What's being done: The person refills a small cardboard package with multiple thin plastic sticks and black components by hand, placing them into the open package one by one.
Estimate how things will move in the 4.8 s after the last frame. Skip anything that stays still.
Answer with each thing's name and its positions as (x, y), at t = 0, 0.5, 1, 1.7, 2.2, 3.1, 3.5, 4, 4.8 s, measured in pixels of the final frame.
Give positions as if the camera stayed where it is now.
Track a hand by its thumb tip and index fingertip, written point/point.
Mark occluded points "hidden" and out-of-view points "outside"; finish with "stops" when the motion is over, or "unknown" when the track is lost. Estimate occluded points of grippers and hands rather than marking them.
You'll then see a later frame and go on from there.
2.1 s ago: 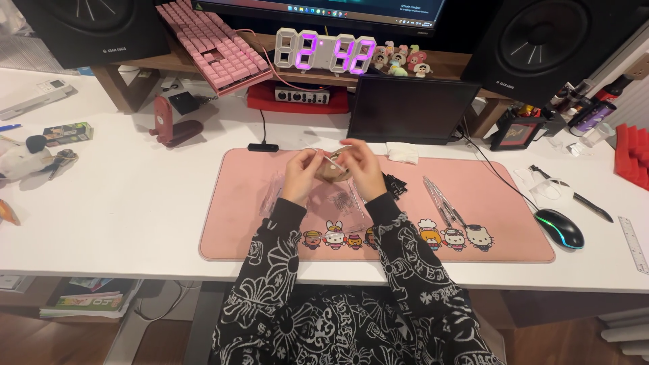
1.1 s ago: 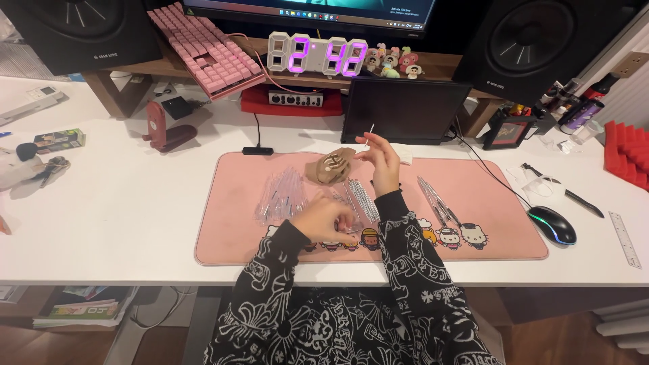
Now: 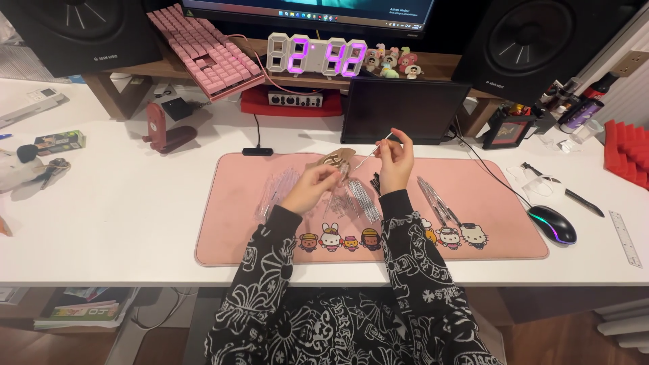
thin white pen refill: (373, 151) (369, 152) (364, 155) (352, 163) (341, 173) (333, 183) (329, 186) stops
clear plastic pen barrel: (340, 180) (338, 182) (340, 184) (339, 183) (335, 184) (331, 187) (327, 191) stops
right hand: (384, 141)/(393, 128) (380, 142)/(387, 131) (375, 143)/(383, 131) (360, 150)/(366, 136) (346, 156)/(350, 145) (340, 160)/(339, 154) (339, 160)/(335, 157) (341, 159)/(334, 157) (335, 163)/(333, 157)

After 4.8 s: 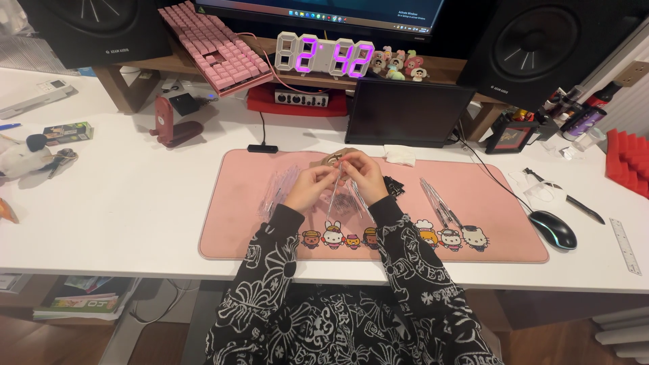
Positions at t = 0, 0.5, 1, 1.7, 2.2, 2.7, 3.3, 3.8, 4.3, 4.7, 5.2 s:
thin white pen refill: (335, 189) (336, 190) (336, 193) (352, 206) (355, 221) (357, 234) (339, 239) stops
clear plastic pen barrel: (334, 193) (335, 195) (335, 196) (350, 208) (353, 223) (355, 235) (337, 240) stops
black pen clicker with clip: hidden hidden hidden hidden hidden hidden (360, 164) (309, 146) (318, 146) hidden hidden
left hand: (340, 173)/(345, 171) (345, 180)/(344, 171) (342, 178)/(342, 169) (354, 212)/(355, 203) (353, 240)/(353, 234) (354, 243)/(353, 233) (352, 178)/(353, 176) (309, 142)/(316, 146) (320, 156)/(323, 149) (335, 153)/(332, 148) (332, 161)/(332, 158)
right hand: (340, 162)/(338, 156) (340, 163)/(340, 159) (341, 163)/(342, 159) (389, 152)/(390, 149) (387, 182)/(393, 180) (388, 185)/(394, 182) (366, 167)/(365, 163) (347, 144)/(353, 137) (347, 147)/(353, 140) (342, 140)/(343, 134) (330, 151)/(334, 141)

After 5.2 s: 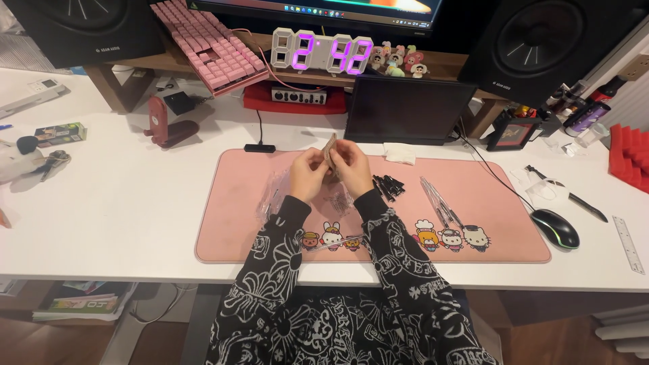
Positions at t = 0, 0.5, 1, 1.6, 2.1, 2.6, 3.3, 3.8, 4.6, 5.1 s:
left hand: (331, 160)/(331, 157) (333, 166)/(332, 158) (329, 162)/(331, 156) (323, 156)/(323, 150) stops
right hand: (328, 150)/(333, 140) (335, 146)/(332, 151) (341, 145)/(337, 146) (329, 151)/(328, 155) (332, 151)/(334, 152) (333, 148)/(330, 150) (332, 151)/(331, 150) (334, 149)/(332, 150) (331, 152)/(329, 151) (330, 154)/(329, 155)

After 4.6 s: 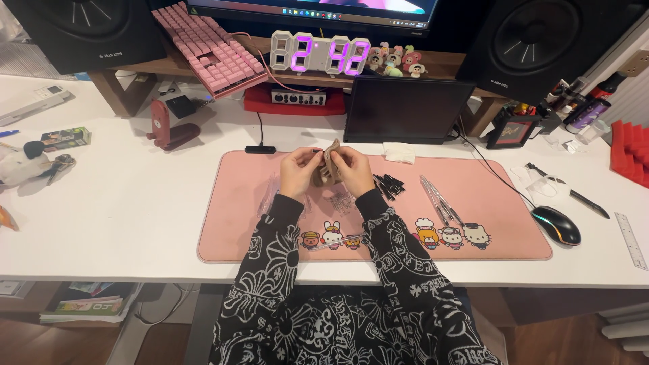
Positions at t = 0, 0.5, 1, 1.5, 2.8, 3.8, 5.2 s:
black pen clicker with clip: (319, 151) (320, 152) (320, 152) (307, 148) hidden hidden hidden
left hand: (323, 154)/(321, 148) (324, 154)/(323, 149) (325, 154)/(323, 149) (310, 147)/(311, 144) (326, 166)/(326, 164) (324, 153)/(326, 164) (327, 158)/(325, 158)

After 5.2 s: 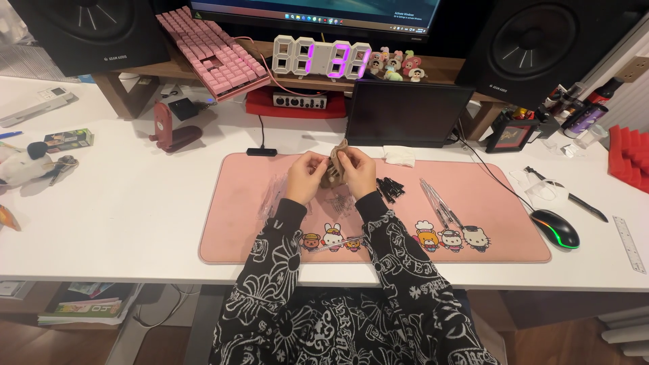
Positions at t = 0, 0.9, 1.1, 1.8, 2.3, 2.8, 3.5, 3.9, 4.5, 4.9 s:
left hand: (328, 161)/(326, 160) (319, 154)/(317, 154) (321, 153)/(320, 153) (308, 148)/(309, 148) (328, 161)/(326, 159) (328, 164)/(326, 160) (329, 168)/(328, 161) (329, 167)/(328, 160) (326, 163)/(327, 158) (317, 154)/(315, 149)

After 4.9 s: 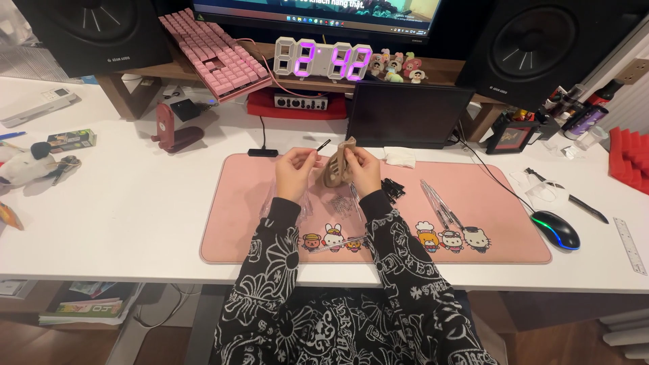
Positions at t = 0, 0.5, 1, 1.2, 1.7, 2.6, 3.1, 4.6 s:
thin white pen refill: (338, 243) (338, 243) (338, 243) hidden hidden (345, 199) (344, 190) (342, 202)
clear plastic pen barrel: (336, 244) (336, 244) (336, 244) hidden hidden (344, 199) (344, 190) (342, 202)
black pen clicker with clip: (322, 146) (339, 155) (364, 150) (376, 148) (369, 144) (369, 146) (367, 153) (356, 167)
left hand: (319, 154)/(317, 149) (331, 162)/(328, 157) (358, 214)/(351, 211) (356, 235)/(351, 222) (365, 238)/(359, 234) (355, 178)/(357, 172) (344, 166)/(348, 166) (352, 177)/(351, 172)
right hand: (345, 148)/(342, 148) (335, 159)/(331, 154) (367, 149)/(362, 150) (374, 147)/(374, 146) (376, 147)/(376, 146) (378, 145)/(379, 137) (378, 145)/(379, 141) (356, 156)/(359, 152)

